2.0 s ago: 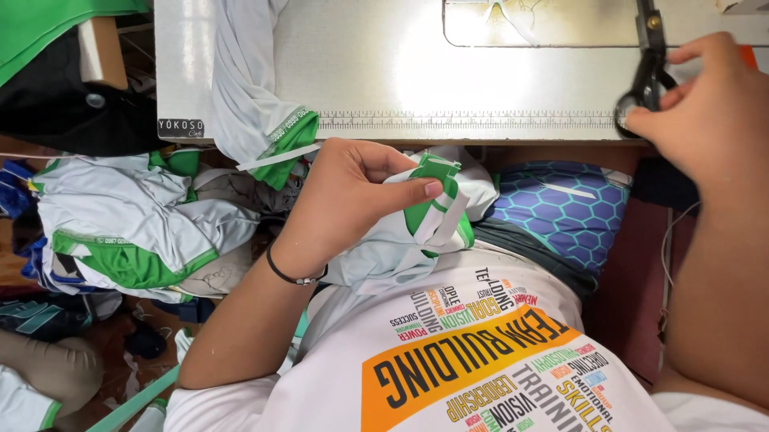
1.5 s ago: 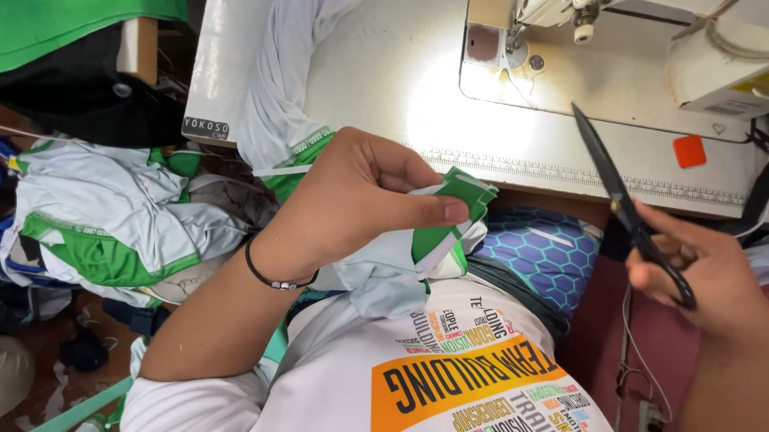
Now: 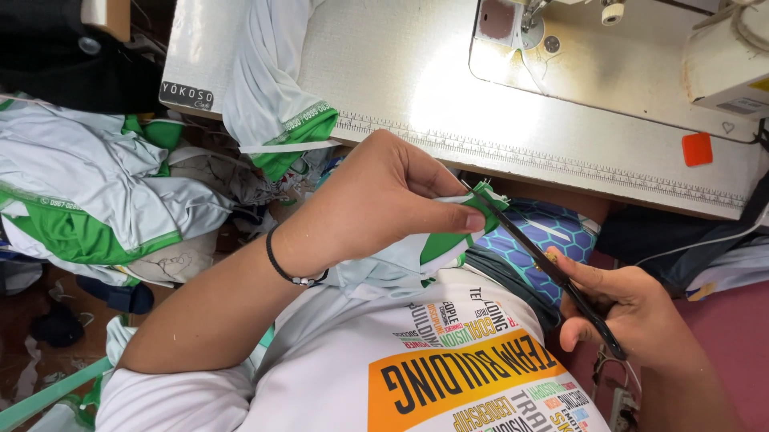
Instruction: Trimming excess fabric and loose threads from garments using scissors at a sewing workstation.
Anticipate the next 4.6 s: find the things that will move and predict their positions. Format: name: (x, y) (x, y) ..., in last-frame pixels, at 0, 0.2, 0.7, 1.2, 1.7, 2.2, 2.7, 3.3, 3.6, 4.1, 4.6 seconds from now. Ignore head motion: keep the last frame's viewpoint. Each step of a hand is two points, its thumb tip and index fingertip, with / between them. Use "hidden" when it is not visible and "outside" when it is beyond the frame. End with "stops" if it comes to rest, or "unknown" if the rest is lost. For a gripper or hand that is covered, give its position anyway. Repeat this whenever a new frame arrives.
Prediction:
black tailor's scissors: (550, 266) (552, 272) (591, 178) (604, 80) (603, 92) stops
orange tailor's chalk: (697, 149) (697, 149) (697, 149) (697, 149) (665, 148) (510, 231) (501, 228) (501, 228) (533, 213) (509, 222) (504, 215)
white jersey with green trim: (402, 258) (402, 259) (418, 250) (459, 203) (434, 202) (421, 191) (421, 187) (419, 187) stops
left hand: (486, 223)/(458, 234) (483, 219)/(428, 228) (458, 214)/(446, 217) (422, 224)/(423, 188) (447, 207)/(451, 193) (448, 228)/(464, 212) (449, 229)/(463, 212) (460, 252)/(464, 226) (467, 252)/(475, 229) (469, 241)/(475, 230) (461, 229)/(471, 214)
right hand: (555, 328)/(551, 251) (552, 323)/(547, 251) (569, 224)/(589, 165) (615, 144)/(613, 108) (639, 153)/(675, 142) (476, 248)/(517, 217) (472, 243)/(504, 212) (477, 242)/(510, 207) (512, 223)/(545, 184) (492, 236)/(518, 192) (484, 223)/(517, 187)

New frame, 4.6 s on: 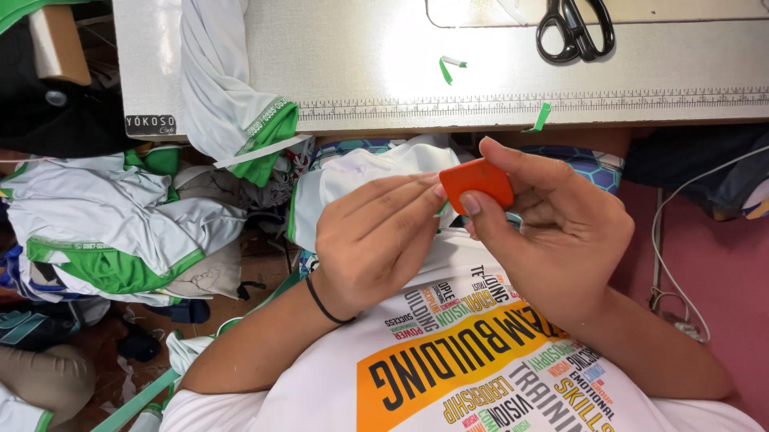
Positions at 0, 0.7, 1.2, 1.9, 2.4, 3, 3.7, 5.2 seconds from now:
black tailor's scissors: (568, 17) (568, 17) (568, 17) (568, 17) (568, 17) (551, 70) (492, 230) (503, 227)
orange tailor's chalk: (476, 186) (681, 44) stops
white jersey with green trim: (373, 174) (426, 196) (401, 180) (377, 204) (388, 167) (376, 177) (380, 179) (378, 200)
left hand: (434, 210)/(441, 192) (414, 168)/(408, 165) (401, 170)/(390, 180) (315, 132)/(302, 137) (330, 56)/(331, 42) (354, 111)/(355, 123) (384, 115)/(375, 125) (388, 145)/(381, 154)
right hand: (464, 196)/(491, 149) (675, 49)/(701, 11) (416, 203)/(413, 196) (453, 184)/(445, 157) (570, 49)/(565, 27) (555, 136)/(576, 57) (533, 322)/(515, 218) (532, 298)/(522, 237)

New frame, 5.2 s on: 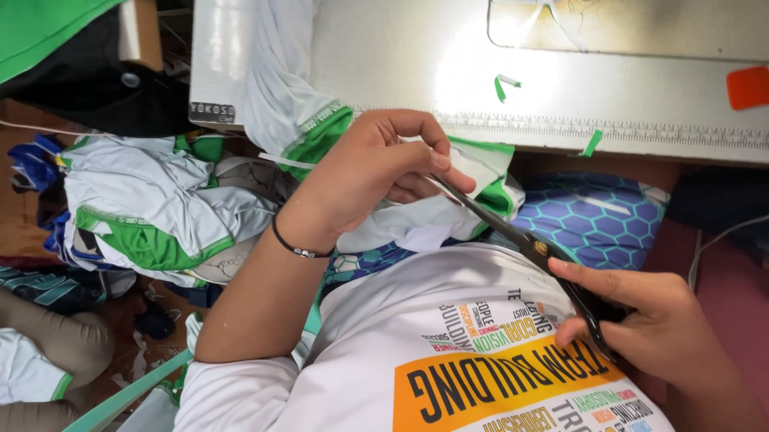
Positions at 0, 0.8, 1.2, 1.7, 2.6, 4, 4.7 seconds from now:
black tailor's scissors: (543, 252) (702, 53) stops
orange tailor's chalk: (749, 88) (749, 88) (749, 88) (749, 88) (749, 88) outside (566, 206)
white jersey with green trim: (427, 210) (451, 196) (442, 153) (424, 257) (418, 216) (490, 215) (473, 214)
left hand: (443, 158)/(436, 166) (473, 133)/(465, 131) (421, 50)/(397, 47) (276, 274)/(230, 274) (324, 184)/(292, 148) (512, 194)/(511, 196) (529, 212)/(527, 212)
right hand: (561, 327)/(558, 264) (671, 139)/(640, 119) (493, 230)/(502, 174) (606, 269)/(605, 261) (544, 187)/(561, 169) (762, 111)/outside (542, 220)/(578, 169)

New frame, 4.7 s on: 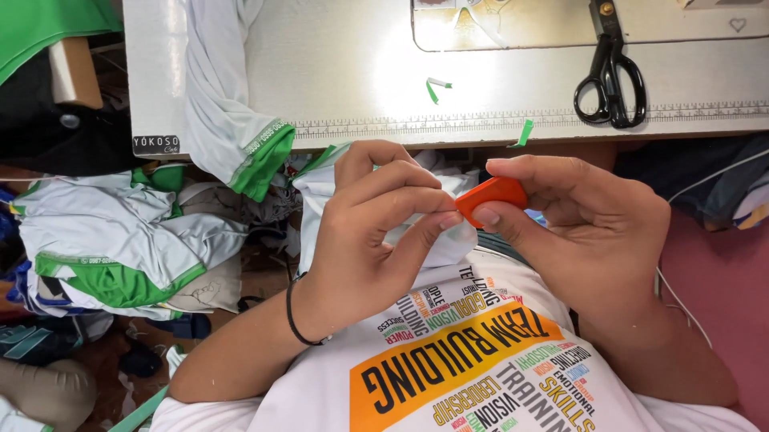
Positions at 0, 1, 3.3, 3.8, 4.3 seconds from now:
orange tailor's chalk: (491, 199) hidden hidden (734, 44) (734, 44)
white jersey with green trim: (415, 216) (407, 223) (182, 58) stops
white jersey with green trim: (120, 242) (120, 242) hidden (482, 112) (360, 214)
left hand: (453, 210)/(452, 210) (415, 197)/(428, 192) unknown

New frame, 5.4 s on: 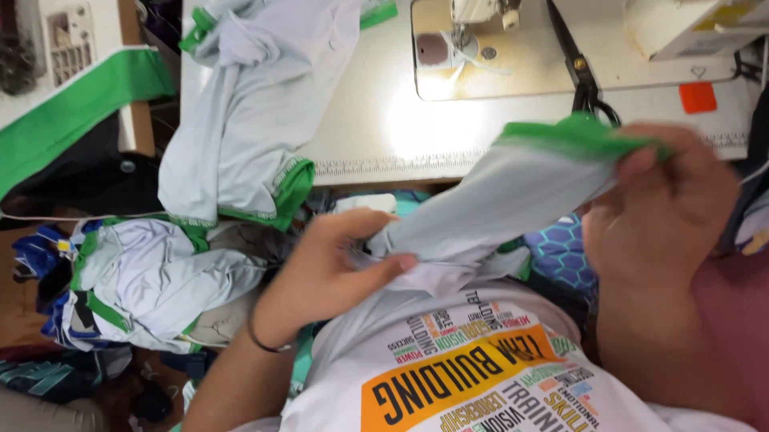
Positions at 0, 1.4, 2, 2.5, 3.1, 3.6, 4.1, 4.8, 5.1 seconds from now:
white jersey with green trim: (481, 216) (372, 168) (380, 175) (392, 184) (432, 184) (411, 188) (374, 205) (375, 198) (379, 206)
left hand: (413, 258)/(414, 238) (428, 245)/(429, 238) (390, 189)/(365, 155) (400, 222)/(415, 180) (375, 189)/(360, 185) (339, 191)/(325, 198) (330, 83)/(316, 70) (391, 201)/(381, 194) (388, 207)/(389, 199)
right hand: (633, 159)/(617, 146) (435, 207)/(426, 185) (427, 207)/(422, 187) (453, 188)/(445, 178) (518, 151)/(524, 148) (492, 178)/(500, 167) (428, 191)/(437, 186) (404, 223)/(406, 171) (408, 229)/(413, 166)

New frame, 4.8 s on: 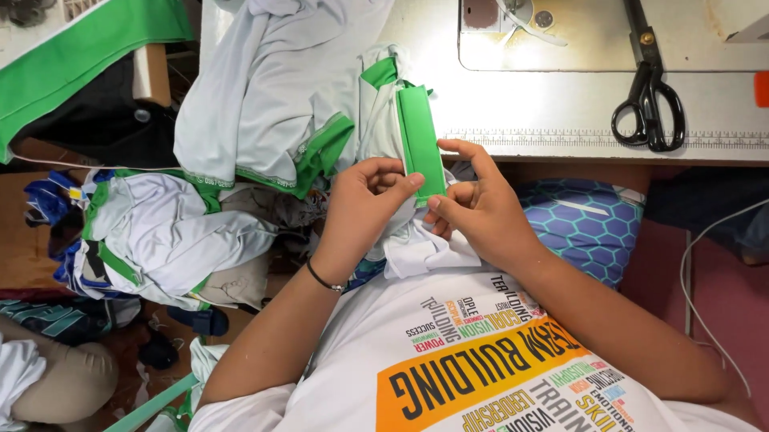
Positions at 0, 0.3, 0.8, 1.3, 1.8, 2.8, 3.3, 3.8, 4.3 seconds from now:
black tailor's scissors: (648, 66) (648, 66) (648, 66) (648, 66) (648, 66) (644, 85) (577, 206) (549, 192) (534, 172)
white jersey with green trim: (402, 174) (407, 182) (431, 229) (453, 230) (440, 219) (417, 146) (411, 155) stops
left hand: (420, 179)/(408, 170) (416, 185)/(418, 176) (408, 232)/(412, 225) (417, 204)/(393, 220) (449, 203)/(395, 179) (448, 80)/(439, 2) (438, 84)/(424, 9) (442, 89)/(430, 14) (444, 90)/(434, 15)
right hand: (431, 203)/(439, 147) (435, 210)/(447, 143) (507, 204)/(479, 198) (527, 209)/(512, 204) (469, 229)/(475, 221) (624, 131)/(666, 72) (578, 264)/(582, 190) (563, 258)/(557, 187) (551, 243)/(544, 172)

